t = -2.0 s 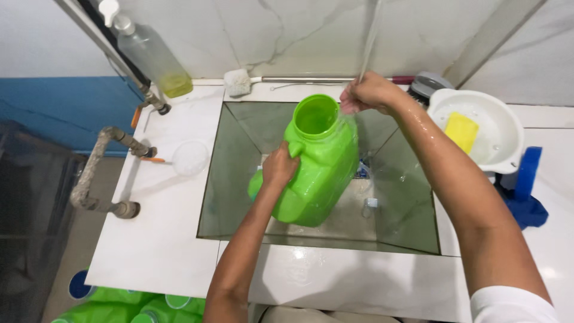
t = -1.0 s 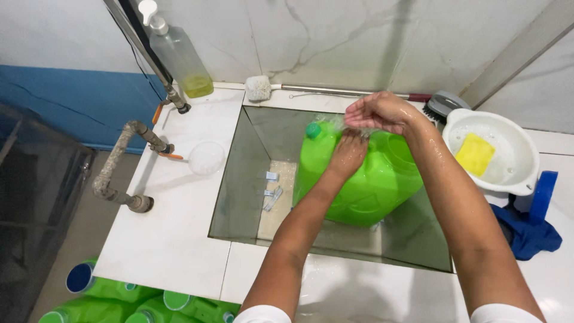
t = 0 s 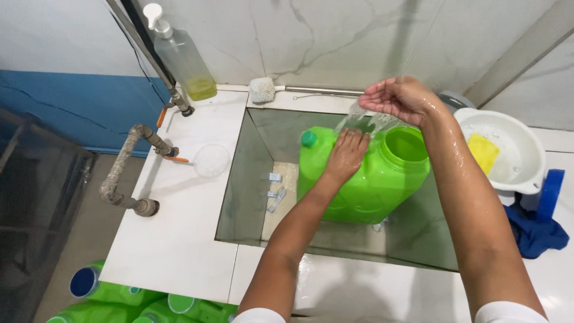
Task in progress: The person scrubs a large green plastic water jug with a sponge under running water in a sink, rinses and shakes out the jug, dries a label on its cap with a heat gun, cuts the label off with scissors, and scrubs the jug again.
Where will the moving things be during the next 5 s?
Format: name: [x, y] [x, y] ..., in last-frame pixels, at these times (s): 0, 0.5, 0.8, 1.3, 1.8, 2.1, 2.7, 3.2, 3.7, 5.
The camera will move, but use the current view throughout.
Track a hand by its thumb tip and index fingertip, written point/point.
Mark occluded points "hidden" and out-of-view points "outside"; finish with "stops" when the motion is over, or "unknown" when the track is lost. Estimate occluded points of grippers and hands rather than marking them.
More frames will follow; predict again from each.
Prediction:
large green plastic jug: [363, 175] [338, 179] [352, 183] [335, 108] [300, 110] [269, 114] [313, 141] [334, 124] [331, 187] [350, 184]
left hand: [361, 151]/[365, 133] [336, 143]/[329, 152] [294, 161]/[297, 162] [237, 158]/[260, 158] [193, 155]/[210, 147] [153, 164]/[174, 158] [233, 99]/[215, 59] [256, 50]/[248, 13] [326, 173]/[326, 156] [351, 156]/[347, 143]
right hand: [380, 90]/[367, 95] [342, 156]/[343, 120] [352, 161]/[363, 132] [401, 38]/outside [388, 44]/[409, 23] [363, 56]/[379, 54] [369, 139]/[359, 132] [378, 141]/[371, 127] [336, 168]/[345, 136] [375, 100]/[367, 106]

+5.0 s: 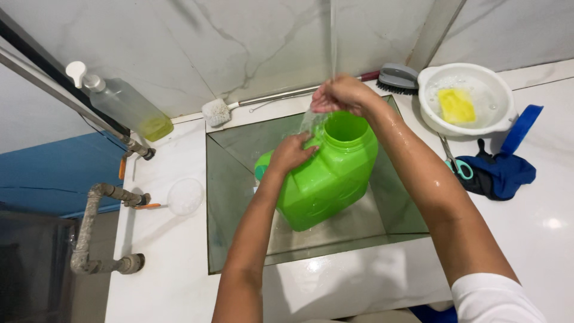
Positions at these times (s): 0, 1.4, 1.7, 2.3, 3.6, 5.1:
large green plastic jug: [325, 175] [317, 185] [318, 180] [309, 181] [316, 179] [334, 179]
left hand: [317, 149]/[310, 137] [319, 170]/[309, 161] [312, 161]/[299, 152] [294, 165]/[280, 168] [310, 156]/[296, 151] [339, 165]/[324, 160]
right hand: [322, 89]/[317, 98] [304, 124]/[310, 125] [351, 121]/[348, 125] [327, 109]/[326, 118] [504, 93]/[501, 87] [409, 122]/[394, 123]

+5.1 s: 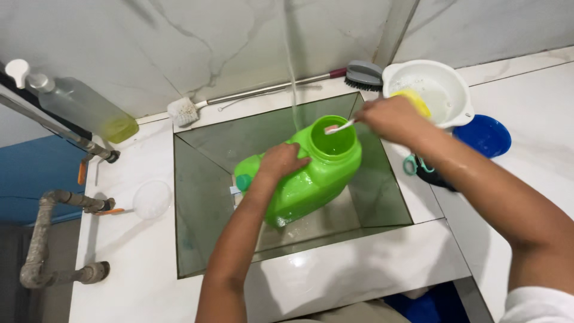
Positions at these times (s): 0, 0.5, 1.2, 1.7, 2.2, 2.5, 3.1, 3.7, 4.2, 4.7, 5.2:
large green plastic jug: [305, 175] [309, 177] [307, 175] [289, 173] [296, 172] [296, 174] [258, 121] [235, 126] [241, 153] [230, 162] [232, 152]
red and white toothbrush: [348, 125] [333, 145] [364, 136] [419, 163] stops
left hand: [309, 162]/[295, 156] [320, 168]/[308, 161] [309, 160]/[296, 154] [284, 150]/[268, 151] [289, 148]/[277, 132] [296, 133]/[288, 139] [206, 180]/[219, 179] [145, 191]/[173, 186] [150, 202]/[170, 193] [144, 204]/[163, 196] [123, 197]/[150, 188]
right hand: [372, 117]/[359, 119] [344, 150]/[349, 147] [384, 141]/[384, 138] [348, 129]/[343, 122] [292, 94]/[283, 98] [303, 148]/[297, 117] [263, 56]/[270, 15] [272, 32]/[290, 26] [265, 68]/[284, 61] [265, 78]/[284, 76] [281, 89]/[295, 69]

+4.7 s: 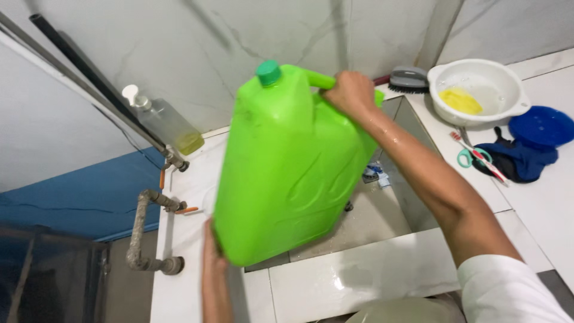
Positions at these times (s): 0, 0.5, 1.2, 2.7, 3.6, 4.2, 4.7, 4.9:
large green plastic jug: [287, 166] [287, 158] [324, 104] [362, 170] [292, 189] [276, 170] [291, 177] [319, 183]
left hand: [211, 208]/[224, 202] [196, 200]/[214, 194] outside [362, 144]/[349, 132] [262, 206]/[254, 194] [238, 171]/[223, 190] [260, 191]/[248, 180] [295, 182]/[280, 174]
right hand: [320, 87]/[336, 85] [330, 99]/[342, 80] [325, 128]/[317, 125] [344, 99]/[333, 106] [335, 120]/[336, 124] [335, 128]/[331, 134] [335, 116]/[331, 122] [337, 105]/[333, 112]

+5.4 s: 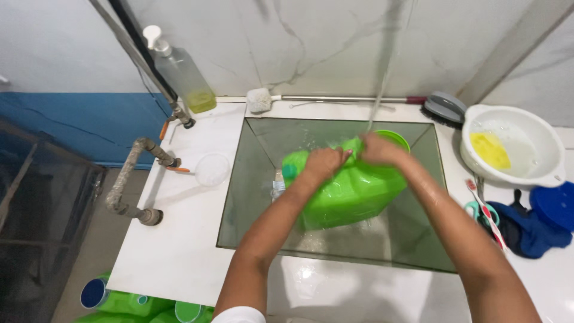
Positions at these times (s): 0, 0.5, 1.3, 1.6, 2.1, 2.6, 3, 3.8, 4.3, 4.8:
large green plastic jug: [350, 184] [335, 173] [381, 137] [397, 135] [410, 136] [401, 144] [405, 144] [405, 120] [354, 107] [398, 105]
orange valve lever: [179, 170] [179, 170] [172, 157] [162, 156] [154, 156] [153, 156] [156, 157] [166, 158] [182, 170] [182, 170]
left hand: [348, 155]/[335, 159] [205, 160]/[208, 155] [165, 138]/[167, 141] [153, 146]/[155, 143] [161, 151]/[145, 143] [165, 154]/[143, 143] [169, 154]/[148, 143] [184, 163]/[167, 149] [260, 131]/[259, 121] [267, 121]/[263, 112]
right hand: [360, 151]/[360, 139] [335, 138]/[339, 112] [351, 162]/[341, 158] [354, 164]/[345, 160] [358, 168]/[351, 162] [357, 171]/[351, 163] [354, 169]/[348, 160] [362, 159]/[358, 146] [351, 157]/[347, 141] [368, 158]/[366, 141]

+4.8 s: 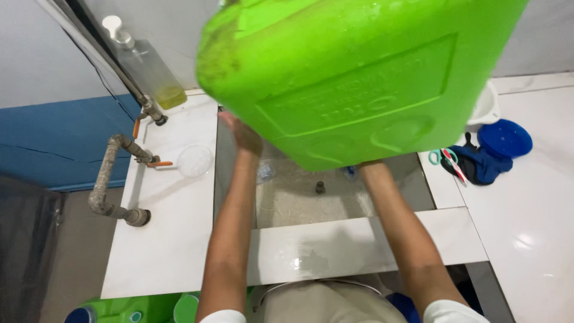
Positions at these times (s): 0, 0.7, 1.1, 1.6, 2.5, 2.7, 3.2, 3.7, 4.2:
large green plastic jug: [359, 76] [347, 101] [336, 177] [344, 139] outside outside outside stops
round blue lid: [505, 139] [505, 139] [505, 139] [505, 139] [505, 139] [505, 139] [498, 135] [528, 152] [354, 104]
left hand: [242, 105]/[236, 98] [176, 94]/[160, 78] [340, 150]/[345, 138] [362, 111]/[368, 93] outside outside [543, 145]/[556, 136] [517, 167]/[523, 165] [361, 100]/[359, 100]
right hand: [341, 127]/[337, 112] [416, 124]/[424, 105] [350, 154]/[351, 129] [523, 226]/[522, 219] outside outside outside outside [381, 96]/[372, 91]

